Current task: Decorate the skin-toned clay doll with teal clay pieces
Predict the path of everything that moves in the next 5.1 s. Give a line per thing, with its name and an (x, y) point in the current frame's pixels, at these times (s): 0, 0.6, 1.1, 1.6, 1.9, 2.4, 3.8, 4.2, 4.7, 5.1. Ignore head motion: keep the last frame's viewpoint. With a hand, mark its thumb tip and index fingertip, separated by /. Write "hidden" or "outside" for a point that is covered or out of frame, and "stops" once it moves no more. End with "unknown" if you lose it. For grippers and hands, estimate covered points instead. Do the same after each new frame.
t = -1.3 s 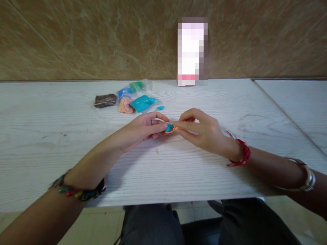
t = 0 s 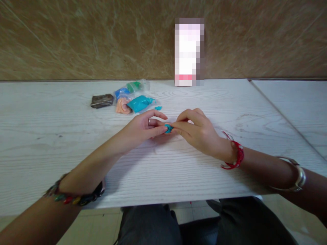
skin-toned clay doll with teal top: (171, 129) (171, 127) (168, 128) (169, 126) (167, 129) (164, 131) (171, 128) (171, 125) (173, 125) (176, 125)
left hand: (170, 129)/(167, 120) (170, 128)/(165, 120) (167, 125)/(164, 121) (166, 125)/(164, 120) (165, 123)/(164, 124) (158, 127)/(158, 123) (167, 130)/(167, 123) (167, 133)/(167, 123) (166, 125)/(165, 119) (165, 125)/(165, 117)
right hand: (174, 127)/(171, 130) (176, 126)/(171, 128) (172, 132)/(169, 130) (175, 132)/(166, 128) (173, 133)/(168, 132) (170, 140)/(164, 133) (179, 125)/(173, 126) (176, 128)/(171, 124) (181, 122)/(173, 120) (182, 123)/(177, 119)

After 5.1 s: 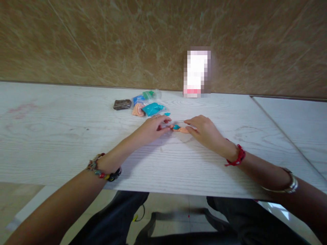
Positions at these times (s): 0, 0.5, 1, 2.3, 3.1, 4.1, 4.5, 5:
small teal clay piece: (167, 114) (167, 114) (167, 114) (167, 111) (202, 125) (205, 129) (205, 131) (209, 127)
left hand: (172, 128)/(172, 122) (171, 127)/(170, 122) (170, 133)/(180, 124) (151, 109)/(154, 106) (159, 114)/(163, 113) (162, 119)/(165, 120) (159, 117)/(163, 118) (160, 118)/(163, 119)
right hand: (187, 128)/(182, 125) (184, 132)/(181, 130) (184, 131)/(182, 129) (169, 112)/(168, 113) (201, 128)/(197, 129) (206, 129)/(204, 131) (208, 136)/(206, 135) (209, 126)/(203, 127)

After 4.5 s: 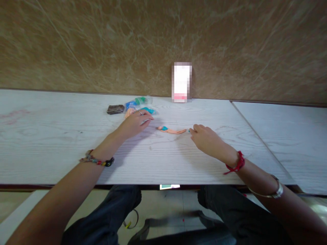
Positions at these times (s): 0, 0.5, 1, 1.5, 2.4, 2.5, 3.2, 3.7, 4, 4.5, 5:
small teal clay piece: (190, 131) (193, 128) (183, 131) (177, 137) (164, 121) (157, 115) (154, 119) (153, 122) (153, 122) (153, 122) hidden
left hand: (149, 120)/(153, 121) (150, 121)/(153, 122) (170, 130)/(170, 128) (177, 137)/(176, 137) (162, 122)/(161, 126) (155, 117)/(155, 120) (154, 121)/(154, 117) (156, 122)/(156, 118) (156, 123)/(157, 120) stops
right hand: (193, 136)/(192, 135) (193, 127)/(188, 128) (183, 133)/(184, 129) (179, 137)/(178, 138) (184, 130)/(183, 134) (187, 126)/(187, 129) (185, 134)/(181, 135) (183, 136)/(183, 140) (184, 134)/(181, 137) (182, 139)/(180, 140) (186, 140)/(184, 143)

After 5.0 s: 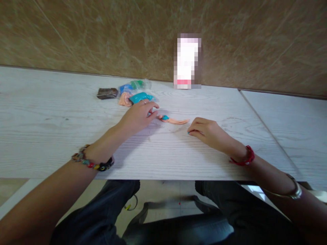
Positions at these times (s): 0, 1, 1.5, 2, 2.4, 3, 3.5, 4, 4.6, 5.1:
left hand: (157, 112)/(158, 109) (160, 109)/(161, 114) (157, 109)/(158, 113) (157, 109)/(158, 114) (160, 114)/(161, 112) (165, 118)/(167, 115) (166, 119)/(167, 118) (165, 121)/(165, 119) (166, 121)/(165, 119) (155, 111)/(152, 113)
right hand: (190, 131)/(187, 135) (178, 127)/(177, 131) (180, 135)/(178, 136) (180, 138)/(177, 137) (179, 134)/(177, 137) (178, 123)/(177, 125) (169, 117)/(169, 119) (169, 119)/(168, 121) (170, 122)/(169, 124) (168, 134)/(168, 137)

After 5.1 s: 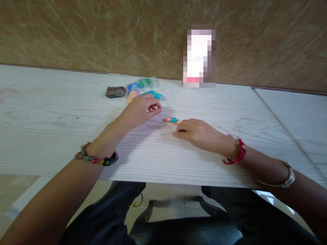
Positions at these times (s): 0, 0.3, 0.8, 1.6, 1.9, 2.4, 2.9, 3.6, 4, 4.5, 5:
tiny teal clay bit: hidden hidden hidden (190, 139) (190, 136) (189, 133) hidden hidden hidden hidden hidden
right hand: (178, 134)/(177, 137) (176, 135)/(176, 138) (188, 143)/(185, 144) (195, 152)/(186, 139) (195, 148)/(188, 139) (193, 131)/(188, 133) (190, 133)/(185, 136) (186, 135)/(185, 137) (182, 138)/(177, 142) (184, 143)/(182, 142) (188, 147)/(186, 144)

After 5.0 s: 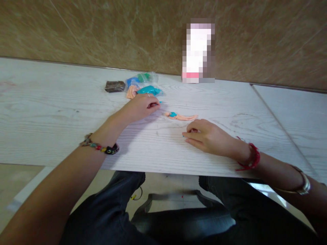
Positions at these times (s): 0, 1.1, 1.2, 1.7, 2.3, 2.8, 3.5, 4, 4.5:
skin-toned clay doll with teal top: (180, 117) (175, 116) stops
left hand: (160, 106)/(159, 109) (170, 117)/(171, 110) (171, 118)/(173, 110) (172, 120)/(172, 117) (171, 119)/(172, 115) (171, 119)/(173, 115) (172, 118)/(173, 114) (172, 119)/(171, 115) (172, 118)/(171, 116)
right hand: (186, 140)/(184, 137) (175, 118)/(176, 118) (175, 118)/(177, 119) (175, 118)/(175, 119) (177, 116)/(175, 118) (178, 115)/(176, 117) (177, 115)/(174, 116) (174, 116)/(174, 115) (174, 114)/(175, 116)

